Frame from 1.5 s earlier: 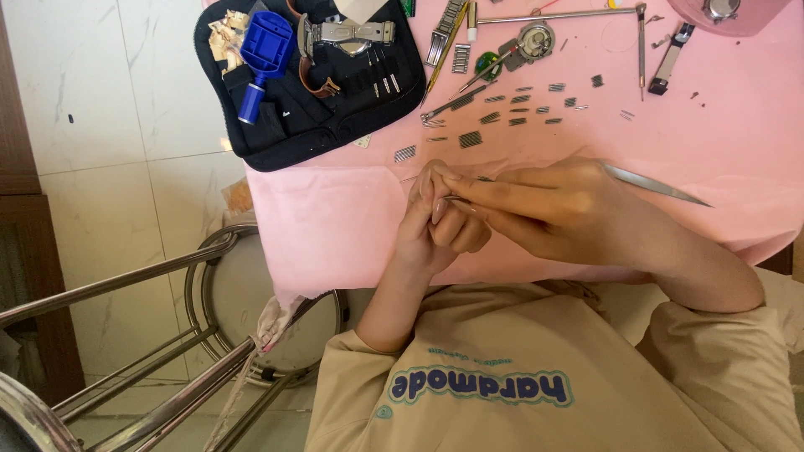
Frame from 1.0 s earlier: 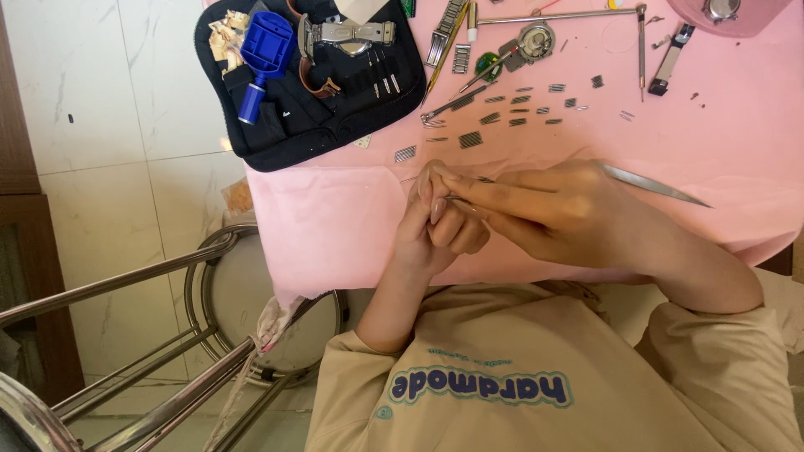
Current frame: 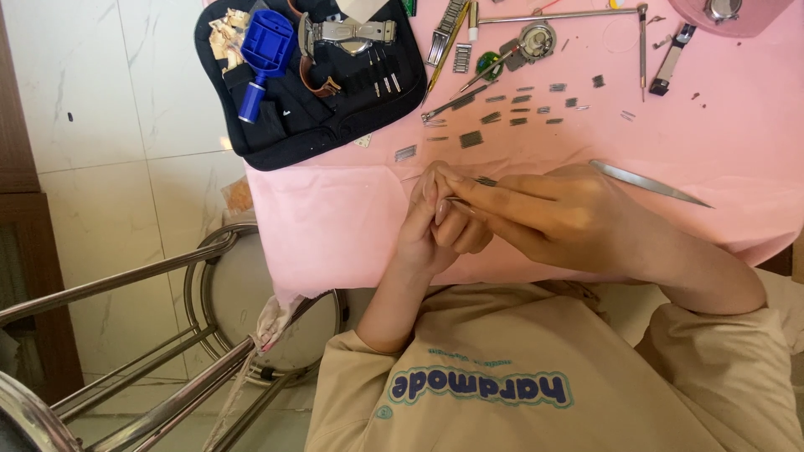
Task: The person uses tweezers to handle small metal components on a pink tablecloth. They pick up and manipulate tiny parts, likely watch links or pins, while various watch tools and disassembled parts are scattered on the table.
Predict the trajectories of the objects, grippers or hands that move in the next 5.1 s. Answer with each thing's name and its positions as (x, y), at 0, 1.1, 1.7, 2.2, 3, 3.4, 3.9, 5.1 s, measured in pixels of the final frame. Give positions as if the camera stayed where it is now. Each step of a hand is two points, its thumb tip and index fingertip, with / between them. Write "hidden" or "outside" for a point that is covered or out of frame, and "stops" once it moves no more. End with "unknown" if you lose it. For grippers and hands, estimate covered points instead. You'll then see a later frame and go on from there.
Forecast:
left hand: (437, 190)/(441, 211) (429, 194)/(438, 214) (430, 190)/(437, 213) (430, 188)/(436, 210) (412, 185)/(433, 222) (412, 189)/(433, 229) (412, 190)/(435, 218) (409, 191)/(432, 220)
right hand: (485, 201)/(451, 184) (483, 204)/(450, 184) (482, 204)/(449, 184) (477, 204)/(444, 182) (472, 215)/(442, 191) (463, 221)/(435, 191) (463, 217)/(436, 195) (460, 217)/(433, 187)

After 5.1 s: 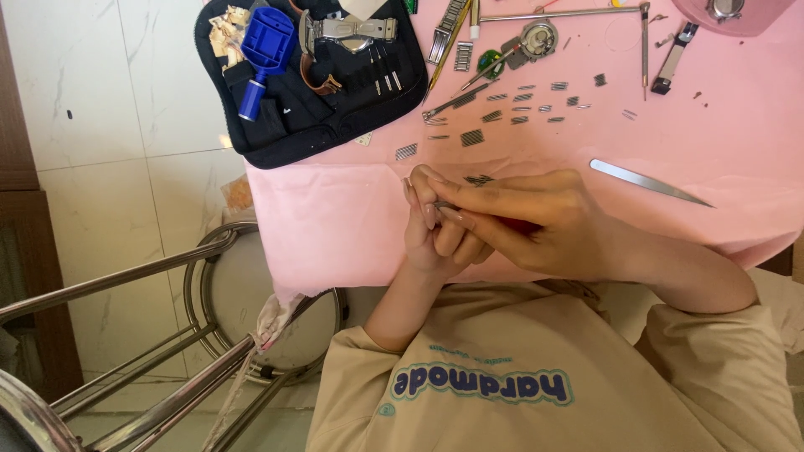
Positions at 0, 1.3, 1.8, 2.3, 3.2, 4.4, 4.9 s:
left hand: (409, 189)/(432, 219) (411, 188)/(436, 226) (406, 188)/(431, 227) (405, 193)/(429, 227) (407, 195)/(431, 229) (410, 196)/(436, 242) (412, 198)/(435, 240)

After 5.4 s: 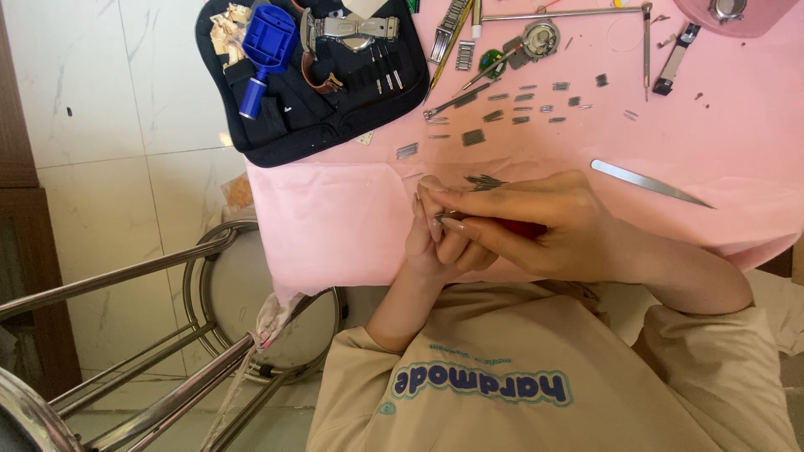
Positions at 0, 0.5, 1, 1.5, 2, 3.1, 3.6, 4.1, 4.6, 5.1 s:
left hand: (417, 196)/(456, 232) (417, 195)/(436, 245) (417, 190)/(439, 236) (409, 190)/(433, 225) (412, 192)/(437, 236) (413, 192)/(436, 240) (415, 198)/(438, 234) stops
right hand: (463, 227)/(440, 197) (465, 224)/(438, 196) (463, 223)/(438, 188) (463, 219)/(435, 187) (464, 219)/(436, 194) (465, 219)/(436, 189) (477, 219)/(445, 199) stops

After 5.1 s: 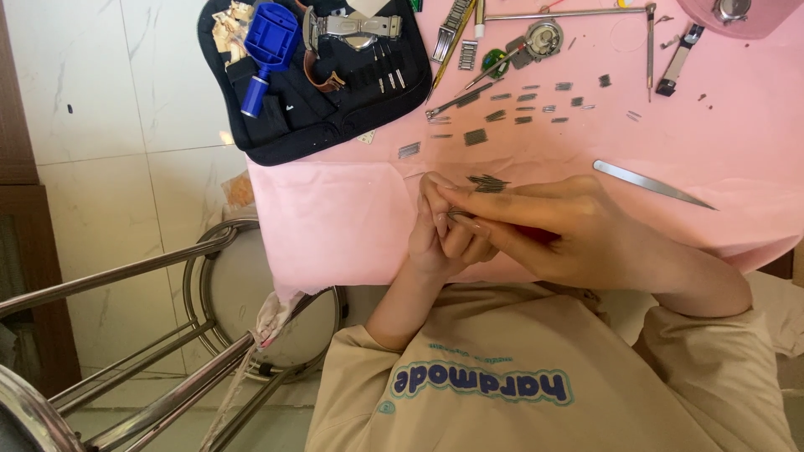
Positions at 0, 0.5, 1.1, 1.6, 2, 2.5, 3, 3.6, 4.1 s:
left hand: (425, 199)/(439, 234) (420, 199)/(441, 240) (421, 191)/(442, 229) (419, 194)/(443, 234) (418, 192)/(441, 232) (417, 188)/(440, 228) (417, 188)/(439, 226) (423, 186)/(447, 218) (425, 189)/(440, 234)

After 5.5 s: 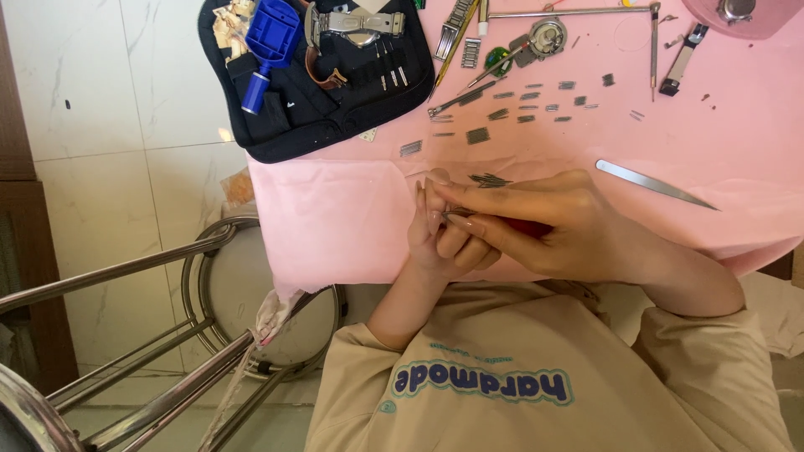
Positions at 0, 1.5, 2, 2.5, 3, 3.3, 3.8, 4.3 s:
left hand: (419, 184)/(438, 226) (411, 190)/(412, 149) (419, 187)/(413, 186) (419, 194)/(407, 194) (421, 199)/(408, 198) (427, 198)/(410, 197) stops

